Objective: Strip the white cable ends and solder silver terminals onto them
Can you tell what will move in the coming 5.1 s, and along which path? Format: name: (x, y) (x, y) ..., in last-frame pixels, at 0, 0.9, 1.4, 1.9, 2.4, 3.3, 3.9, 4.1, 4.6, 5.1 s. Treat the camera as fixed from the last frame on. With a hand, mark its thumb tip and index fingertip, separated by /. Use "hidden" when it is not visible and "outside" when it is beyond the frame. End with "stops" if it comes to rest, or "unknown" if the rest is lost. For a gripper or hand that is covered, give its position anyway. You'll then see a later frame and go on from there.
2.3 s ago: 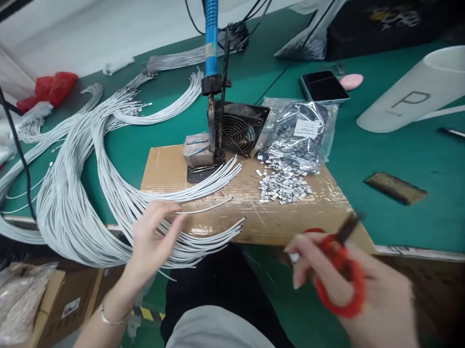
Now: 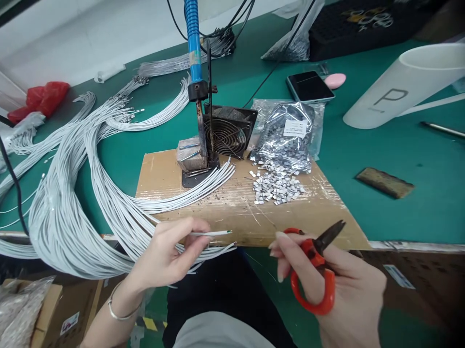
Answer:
red-handled scissors: (315, 259) (238, 242) (245, 241) (227, 256) (226, 256) (268, 251) (233, 243) (236, 253) (238, 249) (258, 248)
white cable: (205, 234) (191, 242) (186, 233) (187, 241) (190, 242) (200, 239) (199, 243) (204, 250) (203, 246) (201, 251)
white cable: hidden (182, 244) (176, 230) (175, 239) (177, 242) (189, 229) (190, 219) stops
left hand: (205, 238)/(208, 239) (202, 242)/(200, 253) (186, 231)/(193, 231) (187, 238)/(195, 240) (189, 241)/(197, 243) (210, 240)/(212, 242) (202, 240)/(204, 250) (205, 246)/(209, 260) (200, 244)/(205, 260) (200, 246)/(205, 262)
right hand: (273, 234)/(275, 246) (202, 241)/(204, 242) (219, 225)/(229, 246) (205, 250)/(238, 261) (210, 247)/(242, 261) (239, 233)/(247, 247) (201, 237)/(203, 242) (208, 240)/(215, 253) (216, 240)/(209, 247) (231, 234)/(221, 242)

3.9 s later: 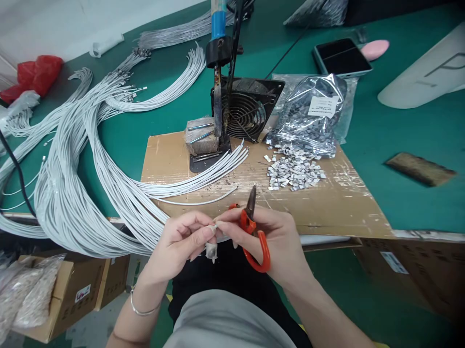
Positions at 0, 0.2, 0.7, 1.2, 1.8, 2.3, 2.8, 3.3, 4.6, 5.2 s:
red-handled scissors: (251, 228) (253, 239) (255, 235) (280, 235) (262, 239) (257, 243) (256, 248) (250, 238) (238, 244) (238, 243)
left hand: (216, 225)/(216, 235) (219, 231)/(221, 245) (214, 229)/(217, 245) (213, 231)/(217, 247) (213, 230)/(217, 242) (216, 230)/(213, 241) (218, 235)/(209, 242) (211, 226)/(219, 234) (207, 220)/(215, 227) (208, 219)/(213, 226)
right hand: (215, 222)/(217, 227) (222, 225)/(230, 238) (230, 226)/(223, 232) (247, 219)/(239, 228) (233, 228)/(223, 228) (224, 231)/(215, 228) (226, 234)/(218, 245) (216, 223)/(224, 246) (231, 231)/(250, 254) (223, 231)/(251, 254)

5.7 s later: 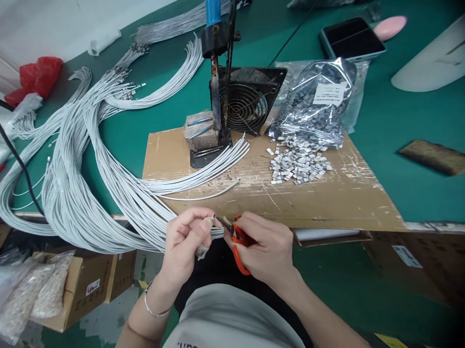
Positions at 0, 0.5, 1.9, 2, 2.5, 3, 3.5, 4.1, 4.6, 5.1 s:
red-handled scissors: (237, 237) (363, 219) (247, 231) (247, 231) (243, 230) (241, 228) (245, 223) (247, 225) (265, 219) (290, 216)
white cable: (211, 219) (207, 227) (202, 220) (202, 220) (212, 227) (211, 225) (208, 224) (200, 218) (210, 224) (221, 225)
left hand: (210, 216)/(216, 219) (205, 217)/(213, 225) (199, 211)/(209, 233) (200, 211)/(208, 233) (209, 221)/(216, 240) (209, 220)/(217, 239) (206, 216)/(215, 237) (199, 212)/(205, 235) (209, 218)/(218, 237) (220, 220)/(228, 232)
right hand: (230, 222)/(248, 248) (297, 194)/(296, 231) (215, 218)/(228, 235) (215, 219)/(228, 235) (209, 219)/(223, 235) (208, 220)/(224, 235) (214, 212)/(227, 233) (216, 211)/(226, 230) (233, 203)/(239, 223) (258, 196)/(268, 223)

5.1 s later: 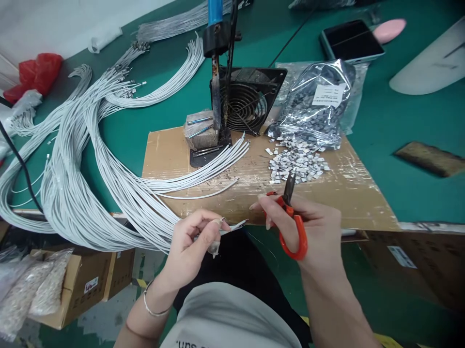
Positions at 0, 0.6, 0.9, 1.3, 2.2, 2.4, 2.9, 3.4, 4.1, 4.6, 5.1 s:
red-handled scissors: (288, 215) (284, 214) (283, 214) (284, 214) (266, 230) (254, 232) (232, 236) (232, 235) (266, 229) (259, 231) (261, 230)
white cable: (219, 223) (221, 229) (225, 231) (228, 233) (212, 218) (208, 219) (196, 221) (197, 223) (215, 229) (218, 223) (220, 223)
left hand: (218, 218)/(226, 230) (224, 225)/(228, 229) (231, 229)/(233, 233) (233, 232)/(234, 235) (208, 215)/(219, 221) (204, 216)/(215, 228) (193, 213)/(206, 221) (194, 214)/(206, 228) (218, 233)/(220, 229) (217, 225)/(218, 228) (217, 225)/(220, 229)
right hand: (256, 195)/(266, 222) (254, 197)/(255, 216) (254, 197)/(255, 214) (253, 199)/(254, 215) (240, 213)/(253, 232) (231, 217)/(248, 236) (221, 225)/(243, 246) (224, 224)/(241, 245) (235, 212)/(235, 226) (228, 221)/(219, 219) (225, 218)/(224, 231)

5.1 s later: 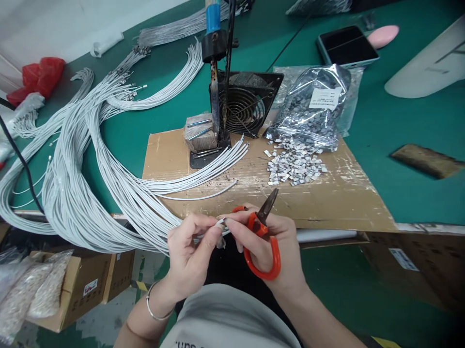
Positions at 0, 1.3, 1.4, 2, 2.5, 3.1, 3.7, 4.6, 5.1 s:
red-handled scissors: (259, 230) (269, 245) (266, 248) (269, 228) (269, 236) (263, 231) (256, 237) (250, 238) (249, 238)
white cable: (219, 223) (226, 247) (229, 261) (223, 225) (226, 230) (220, 217) (217, 222) (215, 229) (215, 230)
left hand: (217, 225)/(219, 230) (224, 245)/(227, 254) (230, 259)/(233, 272) (223, 227)/(222, 235) (224, 232)/(225, 241) (218, 216)/(220, 223) (217, 217)/(220, 227) (216, 223)/(220, 233) (217, 226)/(220, 235)
right hand: (224, 219)/(223, 232) (235, 236)/(236, 252) (237, 248)/(241, 266) (233, 223)/(227, 226) (236, 226)/(239, 241) (231, 214)/(227, 218) (235, 225)/(259, 245) (239, 222)/(252, 243) (237, 220)/(259, 244)

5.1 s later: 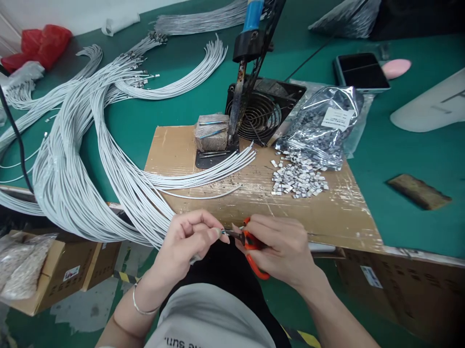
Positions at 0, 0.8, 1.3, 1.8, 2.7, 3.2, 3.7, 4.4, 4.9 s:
red-handled scissors: (249, 243) (257, 244) (245, 244) (244, 243) (244, 243) (298, 235) (285, 239) (251, 245) (247, 243)
left hand: (224, 228)/(224, 237) (218, 223)/(219, 233) (219, 224)/(219, 235) (219, 226)/(219, 238) (221, 230)/(220, 239) (212, 223)/(213, 233) (217, 225)/(220, 232) stops
right hand: (239, 224)/(258, 250) (239, 225)/(258, 247) (237, 228)/(255, 253) (237, 225)/(250, 250) (236, 225)/(250, 252) (268, 211)/(271, 243) (250, 216)/(254, 239) (238, 229)/(266, 255) (238, 226)/(258, 253)

